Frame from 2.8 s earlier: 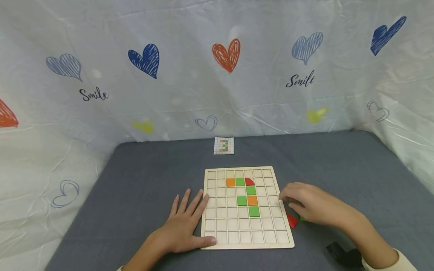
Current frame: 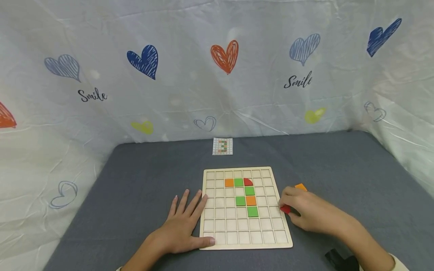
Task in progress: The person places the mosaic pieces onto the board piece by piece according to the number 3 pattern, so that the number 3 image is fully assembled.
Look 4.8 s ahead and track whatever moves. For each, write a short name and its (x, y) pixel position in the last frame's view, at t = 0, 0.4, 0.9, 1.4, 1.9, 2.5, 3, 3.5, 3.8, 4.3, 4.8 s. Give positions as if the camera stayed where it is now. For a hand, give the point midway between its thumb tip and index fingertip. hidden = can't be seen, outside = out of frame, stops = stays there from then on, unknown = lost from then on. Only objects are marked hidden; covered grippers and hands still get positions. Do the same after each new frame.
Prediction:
red quarter-circle tile: (286, 209) (271, 216) (260, 227) (257, 228) (253, 225) stops
green square tile: (305, 216) (305, 216) (305, 216) (305, 216) (305, 216) (305, 216) (305, 216) (306, 216) (306, 217) (297, 216) (283, 219)
right hand: (285, 213) (272, 220) (262, 231) (256, 230) (252, 230) (252, 230) (259, 233) (298, 222) (301, 220) (293, 218) (279, 223)

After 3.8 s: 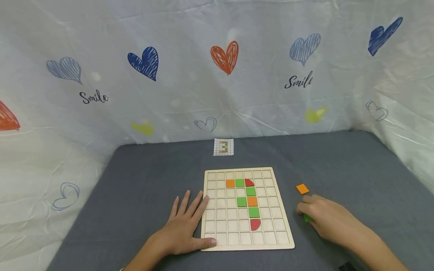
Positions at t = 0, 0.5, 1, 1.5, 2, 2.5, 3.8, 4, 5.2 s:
green square tile: (307, 218) (299, 217) (285, 220) (267, 221) (258, 224) (250, 225) (244, 225) stops
orange square tile: (302, 189) (302, 189) (302, 189) (302, 189) (302, 189) (302, 189) (302, 189) (301, 190) (295, 198)
right hand: (303, 220) (295, 219) (281, 223) (263, 224) (255, 228) (249, 231) (258, 218) (285, 199) (293, 199)

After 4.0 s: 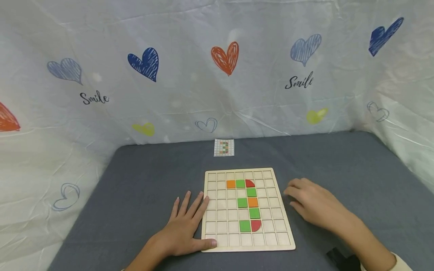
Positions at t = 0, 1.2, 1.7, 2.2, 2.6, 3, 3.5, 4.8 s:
orange square tile: (302, 191) (296, 199) (276, 214) (252, 228) (245, 230) (237, 232) (232, 229) (234, 227)
right hand: (286, 200) (293, 200) (274, 215) (255, 229) (248, 231) (240, 231) (235, 231) (252, 217)

